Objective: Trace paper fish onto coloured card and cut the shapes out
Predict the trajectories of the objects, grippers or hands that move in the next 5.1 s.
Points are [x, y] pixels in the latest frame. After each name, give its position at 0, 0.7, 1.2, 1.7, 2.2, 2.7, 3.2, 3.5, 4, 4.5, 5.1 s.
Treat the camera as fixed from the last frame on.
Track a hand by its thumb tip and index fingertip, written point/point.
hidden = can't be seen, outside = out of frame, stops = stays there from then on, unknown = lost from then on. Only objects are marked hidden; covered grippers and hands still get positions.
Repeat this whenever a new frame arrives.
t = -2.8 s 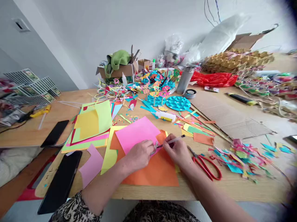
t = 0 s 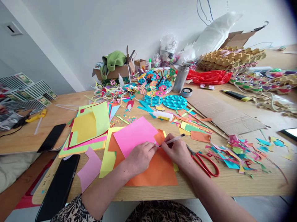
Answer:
white pen with black tip: [172, 141] [172, 140] [173, 140] [173, 140] [173, 140] [172, 140] [181, 141] [177, 143] [167, 149] stops
left hand: [150, 153]/[159, 150] [150, 152]/[158, 150] [150, 152]/[158, 149] [150, 152]/[158, 149] [150, 152]/[157, 149] [150, 152]/[157, 150] [147, 153]/[158, 146] [143, 149]/[152, 140] stops
right hand: [163, 143]/[166, 146] [164, 142]/[166, 146] [164, 142]/[167, 146] [164, 142]/[167, 146] [163, 141]/[166, 145] [162, 141]/[165, 145] [168, 136]/[168, 138] [165, 138]/[162, 135] [158, 144]/[152, 142] stops

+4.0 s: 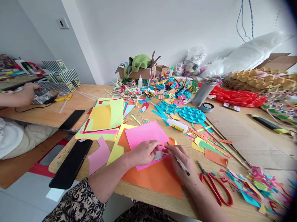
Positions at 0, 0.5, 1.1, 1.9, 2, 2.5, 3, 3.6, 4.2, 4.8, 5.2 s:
white pen with black tip: [179, 160] [171, 158] [172, 158] [171, 158] [171, 158] [171, 158] [173, 160] [176, 159] [176, 163] [183, 155] [183, 136]
grey paper fish template: [159, 155] [159, 155] [159, 155] [159, 155] [159, 155] [158, 156] [158, 154] [159, 146] stops
left hand: [150, 152]/[162, 148] [151, 152]/[162, 149] [151, 152]/[162, 148] [151, 152]/[162, 149] [151, 152]/[163, 149] [149, 144]/[157, 138] [147, 143]/[156, 137] [150, 142]/[156, 137] [158, 143]/[154, 138] [156, 144]/[154, 136] [155, 144]/[154, 137]
right hand: [170, 151]/[163, 147] [168, 154]/[162, 147] [170, 153]/[164, 148] [168, 153]/[162, 147] [167, 153]/[162, 147] [167, 153]/[162, 148] [171, 154]/[162, 149] [171, 149]/[167, 147] [174, 153]/[168, 147] [174, 149]/[173, 142] [172, 149]/[174, 143]

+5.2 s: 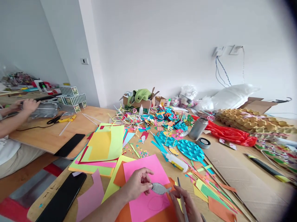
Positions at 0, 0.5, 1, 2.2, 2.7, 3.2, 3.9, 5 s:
pink card sheet: [147, 185] [147, 185] [147, 185] [147, 185] [146, 185] [146, 179] [145, 176] [135, 148]
white pen with black tip: [183, 201] [198, 165] hidden outside stops
grey paper fish template: [160, 189] [175, 161] [175, 148] stops
red-handled scissors: [203, 218] [203, 218] [203, 218] outside outside outside [171, 186] [168, 188]
left hand: [154, 187]/[153, 175] [152, 181]/[154, 169] [146, 179]/[153, 169] [130, 203]/[128, 186] [137, 221]/[142, 206] [131, 213]/[137, 214] [125, 198]/[132, 195] [126, 147]/[130, 143]
right hand: [173, 196]/[174, 188] [186, 165]/[187, 161] [182, 151]/[184, 150] outside unknown

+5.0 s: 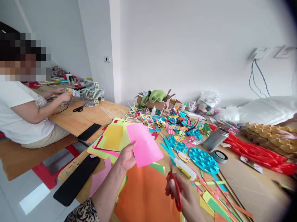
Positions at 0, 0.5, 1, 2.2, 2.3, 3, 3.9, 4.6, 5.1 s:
pink card sheet: [144, 145] [146, 145] [149, 146] [150, 148] [150, 149] [150, 150] [151, 152] [152, 152] [150, 150]
red-handled scissors: [174, 185] [157, 180] [158, 180] [157, 180] [157, 180] [158, 179] [158, 178] [158, 178] [161, 189]
left hand: [137, 142]/[140, 140] [138, 142]/[141, 140] [140, 144]/[142, 141] [145, 153]/[145, 144] [146, 153]/[145, 144] [148, 154]/[148, 147] [150, 156]/[150, 147] [150, 157]/[151, 149] [146, 154]/[146, 147]
right hand: [169, 178]/[167, 184] [151, 175]/[155, 183] [151, 178]/[155, 183] [150, 177]/[157, 185] [150, 177]/[157, 184] [150, 176]/[158, 184] [150, 175]/[158, 182] [150, 174]/[158, 182] [157, 188]/[159, 195]

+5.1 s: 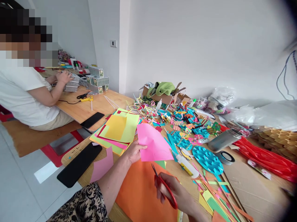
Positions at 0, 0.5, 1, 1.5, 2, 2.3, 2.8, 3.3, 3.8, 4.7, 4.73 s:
pink card sheet: [153, 144] [163, 164] [167, 150] [160, 142] [147, 137] [148, 139] [149, 138] [148, 139] [153, 142] stops
red-handled scissors: [163, 186] [180, 168] [195, 151] [193, 154] [155, 169] [155, 166] [154, 162] stops
left hand: [149, 148]/[150, 140] [147, 161]/[152, 155] [141, 138]/[151, 141] [148, 142]/[149, 138] [141, 135]/[143, 134] [142, 135]/[144, 134] [143, 136]/[144, 134] [143, 136]/[144, 134] [145, 137]/[145, 136] [148, 142]/[148, 139] [148, 143]/[148, 139]

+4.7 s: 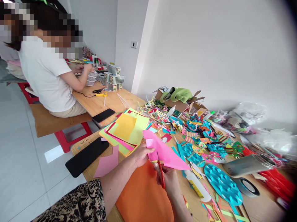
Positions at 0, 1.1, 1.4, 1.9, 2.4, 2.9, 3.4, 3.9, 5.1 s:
pink card sheet: [164, 152] [173, 155] [172, 154] [174, 157] [176, 159] [178, 161] [169, 152] [164, 150] [163, 153]
left hand: [157, 149]/[157, 145] [159, 152]/[159, 150] [159, 149]/[158, 147] [158, 153]/[158, 150] [158, 154]/[158, 152] [158, 155]/[158, 152] [159, 157]/[159, 154] [160, 158]/[161, 155] [160, 151]/[159, 150]

